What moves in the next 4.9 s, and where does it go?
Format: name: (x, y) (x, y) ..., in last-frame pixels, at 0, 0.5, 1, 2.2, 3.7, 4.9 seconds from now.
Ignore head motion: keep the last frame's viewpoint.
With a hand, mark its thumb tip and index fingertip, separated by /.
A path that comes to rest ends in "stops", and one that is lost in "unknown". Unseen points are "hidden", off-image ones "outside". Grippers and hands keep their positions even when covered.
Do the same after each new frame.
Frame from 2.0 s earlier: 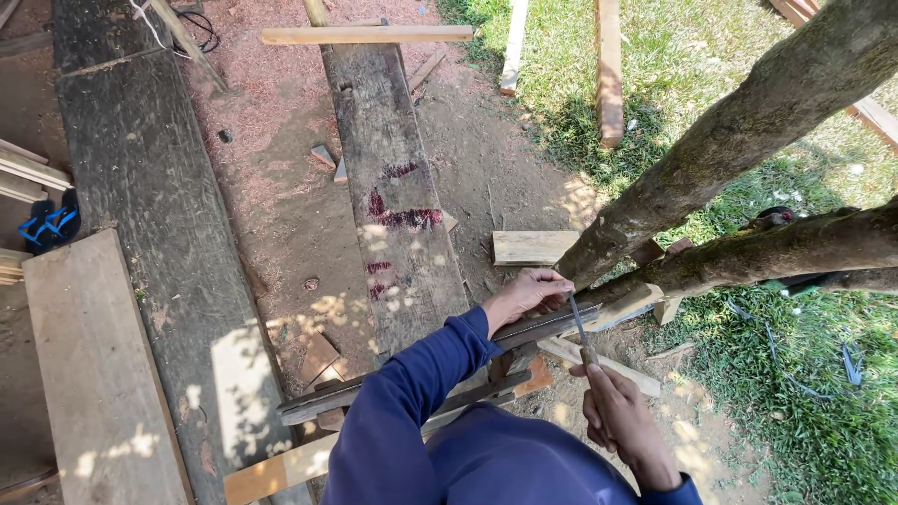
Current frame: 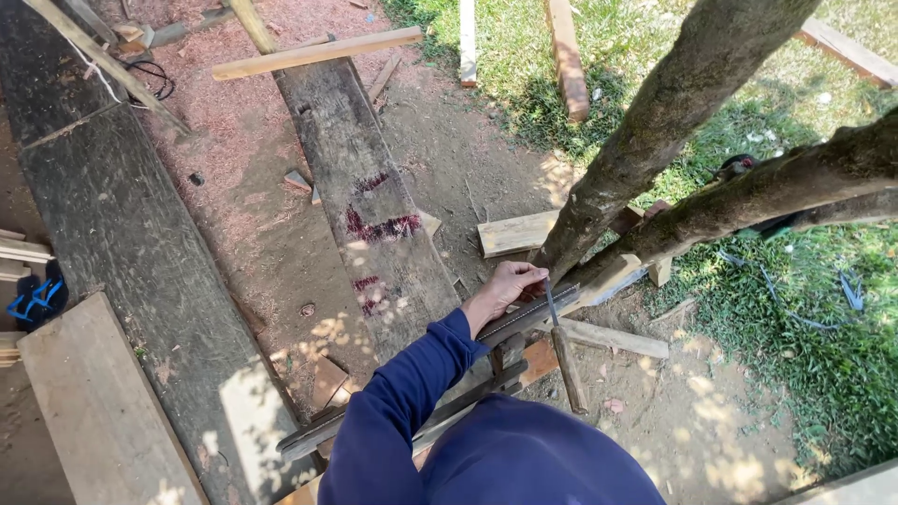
metal file with wooden handle: (560, 339) (563, 344) (563, 328) (539, 333) (586, 346) (573, 320)

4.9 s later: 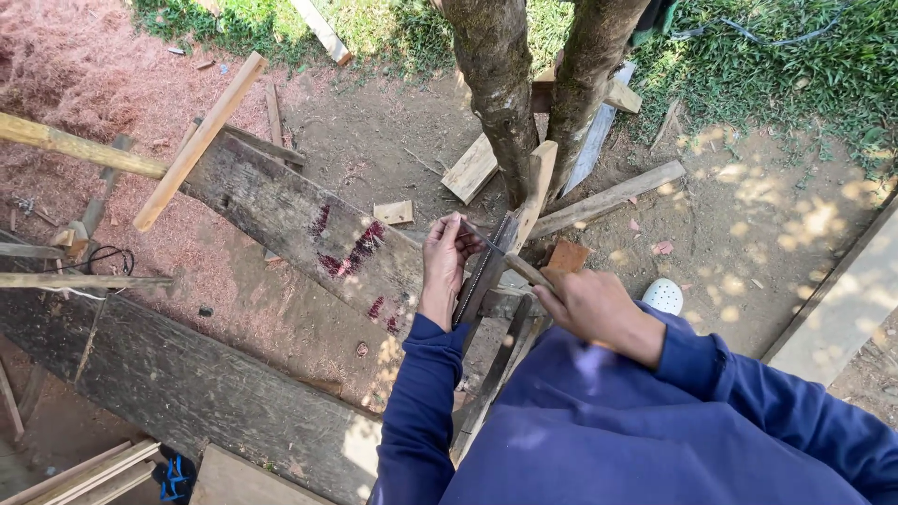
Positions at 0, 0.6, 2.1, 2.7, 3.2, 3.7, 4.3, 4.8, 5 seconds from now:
metal file with wooden handle: (514, 262) (522, 272) (519, 267) (526, 277) (518, 270) (523, 273) (522, 270) (523, 271) (514, 262)
right hand: (537, 297)/(551, 289) (549, 314)/(566, 306) (544, 305)/(560, 299) (546, 313)/(566, 312) (543, 311)/(549, 283) (546, 313)/(561, 300) (544, 307)/(562, 304) (543, 306)/(559, 304) (536, 297)/(552, 296)

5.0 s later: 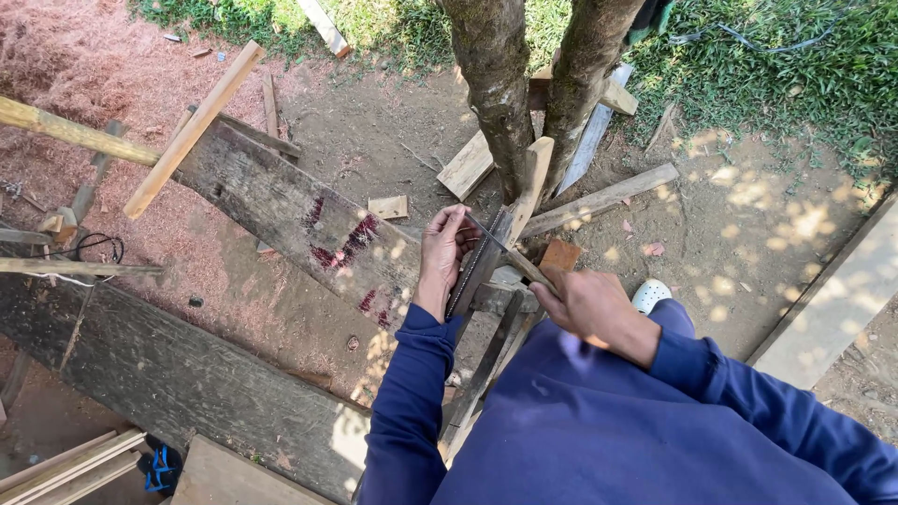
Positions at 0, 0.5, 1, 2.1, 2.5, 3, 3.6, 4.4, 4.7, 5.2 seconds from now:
metal file with wooden handle: (514, 257) (511, 255) (511, 258) (520, 262) (528, 272) (527, 274) (521, 270) (517, 260) (523, 269) (524, 267)
right hand: (534, 292)/(551, 292) (533, 287)/(550, 289) (531, 289)/(544, 282) (543, 300)/(555, 281) (549, 309)/(568, 304) (544, 309)/(561, 304) (536, 307)/(558, 302) (532, 295)/(552, 292) (541, 302)/(562, 303) (540, 297)/(559, 297)

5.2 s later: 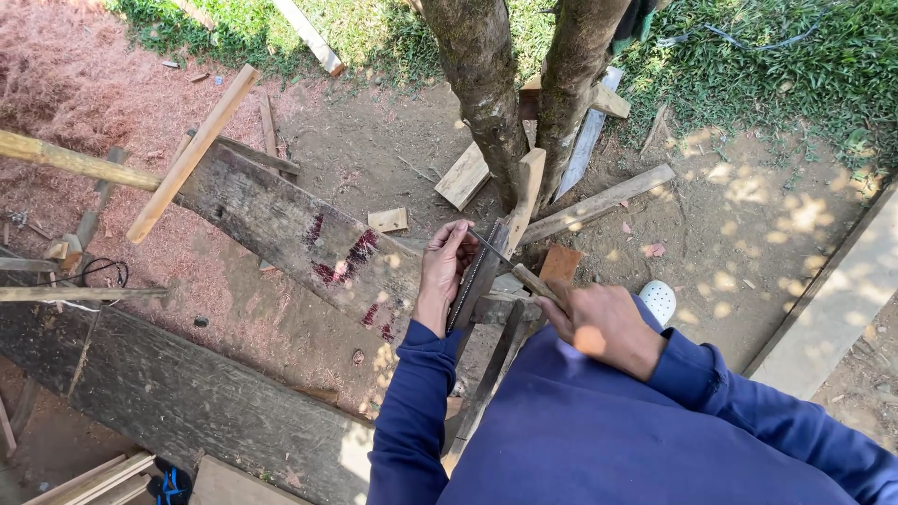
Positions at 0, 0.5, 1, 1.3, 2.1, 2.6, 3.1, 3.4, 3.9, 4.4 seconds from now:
metal file with wooden handle: (522, 272) (523, 273) (525, 273) (511, 254) (521, 262) (534, 267) (530, 270) stops
left hand: (461, 224)/(467, 224) (462, 225)/(469, 224) (464, 225)/(471, 225) (443, 218)/(452, 216) (455, 220)/(463, 215) (471, 221)/(476, 218) (468, 220)/(472, 225) (453, 216)/(464, 217) (436, 215)/(469, 224) (430, 215)/(466, 220)
right hand: (539, 303)/(558, 302) (542, 307)/(557, 303) (545, 307)/(559, 302) (528, 280)/(541, 272) (537, 288)/(538, 266) (546, 294)/(542, 273) (538, 290)/(540, 281) (537, 287)/(545, 295) (543, 295)/(553, 305) (538, 290)/(538, 286)

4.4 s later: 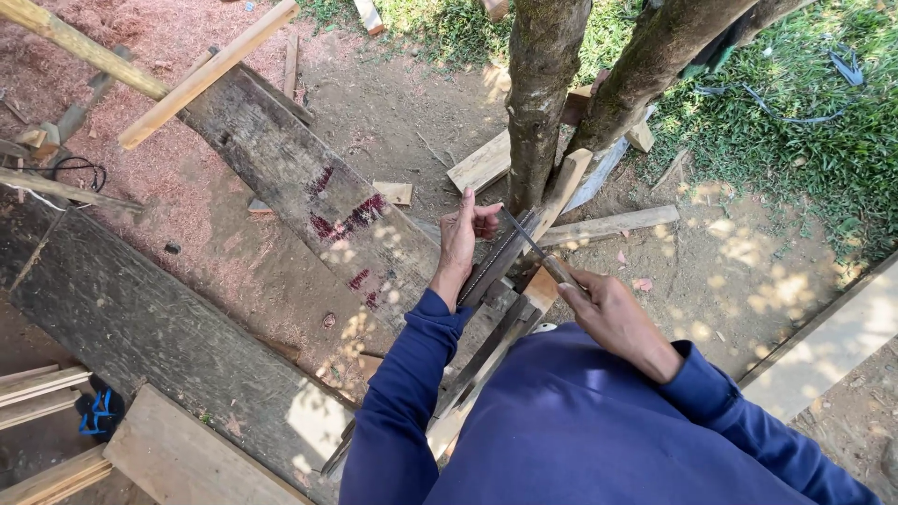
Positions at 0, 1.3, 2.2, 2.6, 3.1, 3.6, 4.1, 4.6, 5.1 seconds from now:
right hand: (562, 288)/(560, 285) (557, 286)/(556, 272) (560, 289)/(560, 272) (559, 293)/(557, 272) (562, 293)/(560, 272) (563, 295)/(561, 266) (566, 293)/(562, 268) (562, 289)/(561, 271) (562, 291)/(562, 275)

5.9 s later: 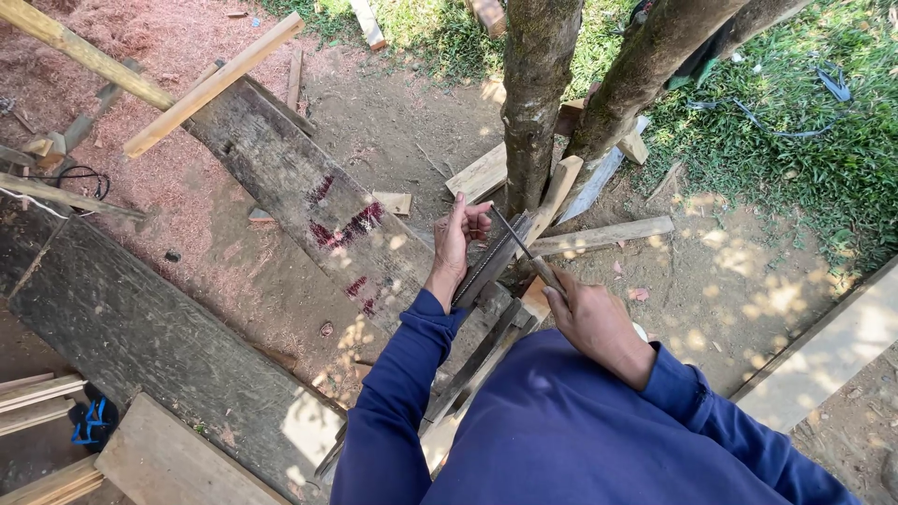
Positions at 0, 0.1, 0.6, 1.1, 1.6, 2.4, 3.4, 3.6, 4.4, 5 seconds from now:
metal file with wooden handle: (539, 264) (540, 265) (545, 267) (548, 269) (550, 273) (555, 264) (529, 281) (528, 283) (534, 279) (536, 281)
left hand: (458, 196)/(488, 206) (457, 195)/(489, 206) (458, 196)/(491, 208) (463, 196)/(493, 210) (481, 203)/(499, 212) (564, 259)/(568, 291) (545, 297)/(515, 277) (547, 301)/(516, 282) (567, 290)/(533, 277) (566, 287)/(535, 275)
right hand: (548, 292)/(553, 272) (549, 292)/(554, 271) (554, 294)/(559, 269) (559, 292)/(559, 268) (558, 292)/(557, 297) (559, 280)/(553, 294) (540, 214)/(524, 195) (521, 217)/(507, 206) (485, 226)/(483, 233) (486, 231)/(481, 234)

